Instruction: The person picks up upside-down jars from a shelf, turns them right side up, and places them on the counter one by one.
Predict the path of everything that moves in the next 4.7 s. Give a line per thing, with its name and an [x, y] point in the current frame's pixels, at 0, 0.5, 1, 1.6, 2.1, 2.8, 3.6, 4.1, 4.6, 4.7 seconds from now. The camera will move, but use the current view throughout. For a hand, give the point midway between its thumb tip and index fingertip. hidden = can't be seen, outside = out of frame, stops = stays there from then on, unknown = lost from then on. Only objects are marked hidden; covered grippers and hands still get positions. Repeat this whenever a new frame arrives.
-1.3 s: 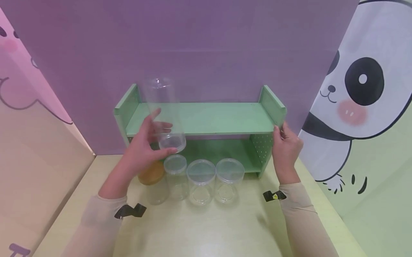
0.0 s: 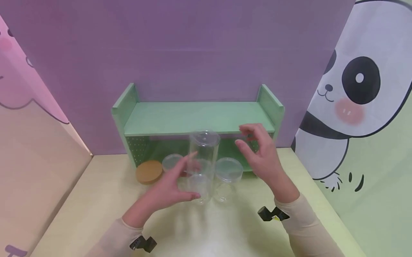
tall clear plastic jar with lid: [202, 163] [208, 170] [209, 171] [204, 169] [204, 170] [196, 177] [201, 183] [201, 183] [203, 183] [204, 182]
left hand: [194, 172] [199, 178] [198, 183] [179, 175] [173, 168] [181, 152] [200, 161] [200, 160] [161, 139] [139, 133]
right hand: [232, 134] [203, 152] [207, 150] [223, 159] [223, 170] [201, 189] [196, 185] [197, 179] [200, 180] [201, 180]

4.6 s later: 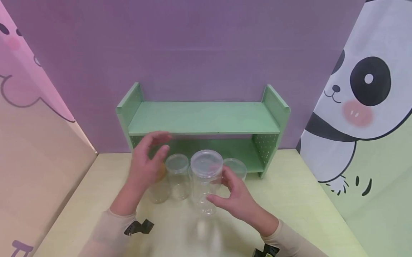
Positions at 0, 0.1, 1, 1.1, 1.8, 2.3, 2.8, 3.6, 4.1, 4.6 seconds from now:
tall clear plastic jar with lid: [206, 183] [207, 183] [217, 178] [221, 177] [252, 165] [262, 165] [259, 172] [253, 175] stops
left hand: [164, 139] [143, 133] [125, 124] stops
right hand: [203, 181] [205, 180] [213, 177] [216, 175] [247, 163] [257, 162] [255, 165] [248, 170] stops

